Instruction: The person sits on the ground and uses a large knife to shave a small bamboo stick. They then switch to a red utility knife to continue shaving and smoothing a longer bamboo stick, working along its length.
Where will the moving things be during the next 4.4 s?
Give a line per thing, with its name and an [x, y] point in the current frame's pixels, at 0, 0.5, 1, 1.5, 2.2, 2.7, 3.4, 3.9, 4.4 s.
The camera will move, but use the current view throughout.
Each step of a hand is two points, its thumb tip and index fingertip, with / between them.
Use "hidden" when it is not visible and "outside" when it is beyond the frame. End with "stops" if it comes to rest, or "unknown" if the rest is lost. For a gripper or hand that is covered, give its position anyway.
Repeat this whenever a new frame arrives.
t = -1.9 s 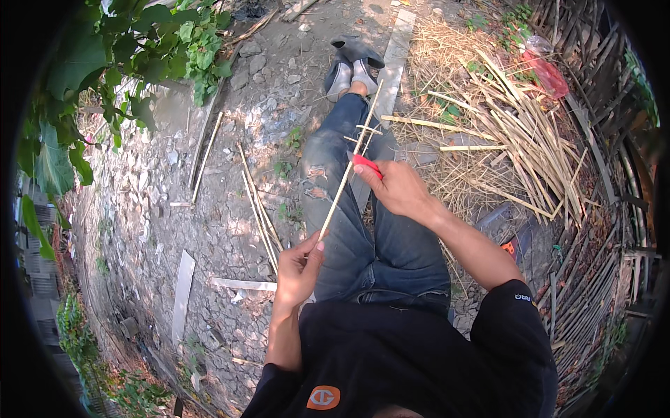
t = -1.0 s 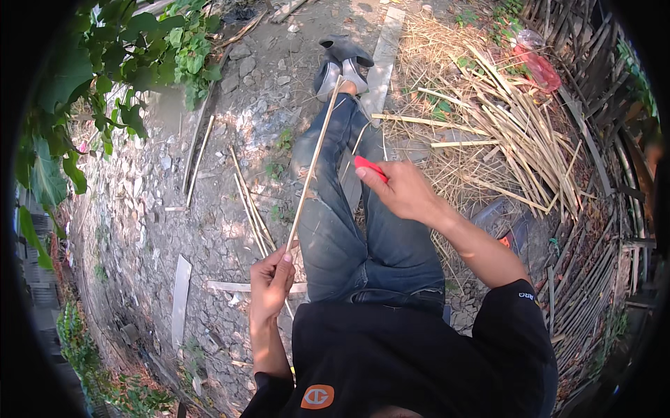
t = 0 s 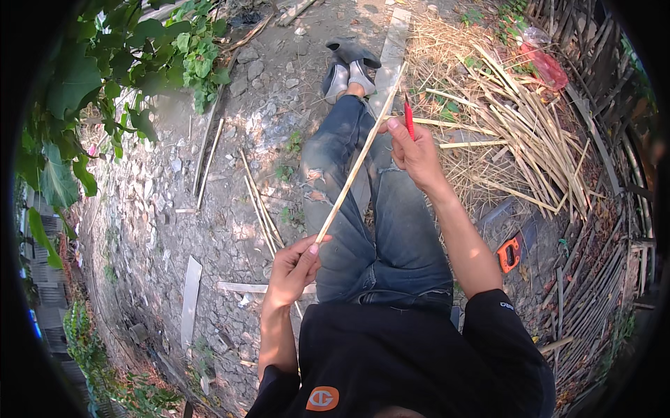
long thin bamboo stick: [347, 186] [358, 204] [354, 204] [351, 199] [348, 193] [342, 184] stops
red utility knife: [409, 121] [446, 138] [399, 196] [381, 192] [383, 172] [392, 163] [360, 196] [362, 190] [358, 198]
left hand: [314, 247]/[327, 236] [322, 244]/[320, 234] [323, 243]/[324, 235] [315, 247]/[313, 240] [320, 236]/[317, 228] [310, 235]/[305, 226] [319, 231]/[317, 223] stops
right hand: [389, 123]/[383, 136] [432, 141]/[428, 152] [401, 198]/[396, 202] [376, 188]/[382, 202] [372, 178]/[379, 196] [383, 169]/[389, 187] [350, 193]/[361, 212] [352, 192]/[365, 218] [349, 198]/[365, 221]

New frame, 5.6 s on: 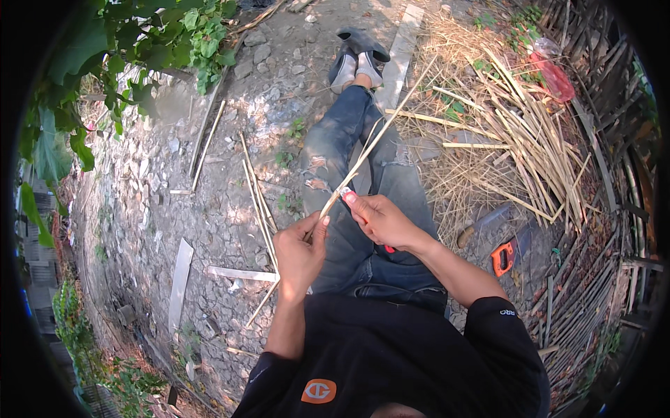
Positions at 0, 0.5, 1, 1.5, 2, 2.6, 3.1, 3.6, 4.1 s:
long thin bamboo stick: [344, 183] [343, 185] [340, 188] [340, 191] [340, 176] [306, 159] [235, 159] [332, 165] [348, 177]
red utility knife: [362, 214] [361, 217] [359, 218] [357, 223] [376, 189] [363, 220] [489, 146] [366, 177] [392, 135]
left hand: [324, 220]/[320, 214] [325, 220]/[322, 213] [325, 219]/[322, 216] [325, 221]/[322, 216] [322, 221]/[320, 205] [298, 202]/[301, 195] [238, 200]/[243, 192] [315, 212]/[324, 199] [318, 234]/[322, 220]
right hand: [351, 195]/[366, 224] [349, 197]/[363, 226] [347, 199]/[361, 225] [343, 208]/[356, 237] [349, 195]/[353, 198] [335, 223]/[347, 230] [479, 130]/[470, 137] [348, 180]/[356, 178] [376, 135]/[374, 141]

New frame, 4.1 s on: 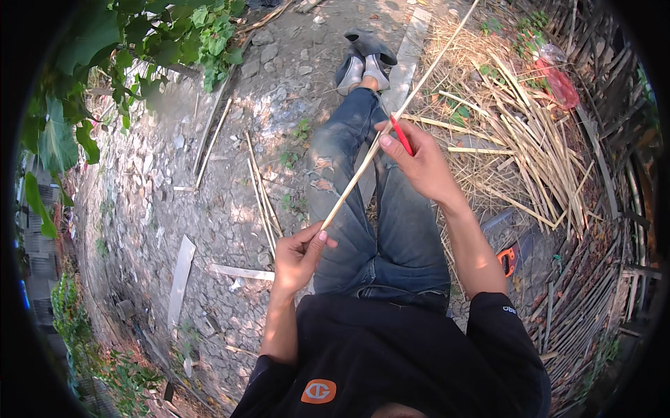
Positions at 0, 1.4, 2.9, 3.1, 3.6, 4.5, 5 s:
long thin bamboo stick: [356, 178] [334, 178] [351, 166] [341, 164] [335, 214] [350, 204] [320, 157]
red utility knife: [401, 137] [383, 129] [379, 133] [354, 185] [401, 148] [460, 101] [395, 139]
left hand: [324, 233]/[328, 220] [311, 229]/[311, 216] [338, 207]/[338, 190] [332, 203]/[333, 187] [308, 253]/[313, 243] [319, 256]/[322, 243] [309, 219]/[305, 203]
right hand: [386, 137]/[383, 142] [369, 134]/[394, 135] [357, 137]/[366, 144] [345, 193]/[365, 192] [474, 89]/[475, 117] [445, 100]/[448, 122] [374, 140]/[382, 148]

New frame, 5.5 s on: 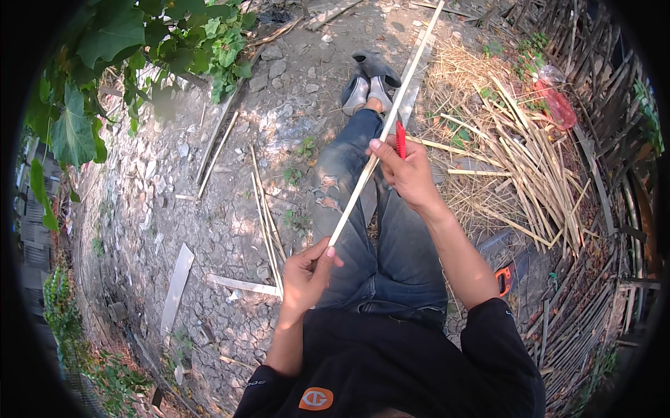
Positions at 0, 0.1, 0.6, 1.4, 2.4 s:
long thin bamboo stick: [360, 185] [359, 187] [336, 187] [339, 196] [327, 188]
red utility knife: [401, 140] [400, 142] [347, 219] [347, 227] [420, 143]
left hand: [331, 249]/[334, 235] [329, 253]/[333, 240] [322, 236]/[332, 234] [325, 247]/[329, 237] [315, 252]/[322, 241]
right hand: [371, 148]/[369, 159] [372, 148]/[373, 159] [343, 221]/[365, 216] [340, 234]/[364, 224] [393, 143]/[391, 149]

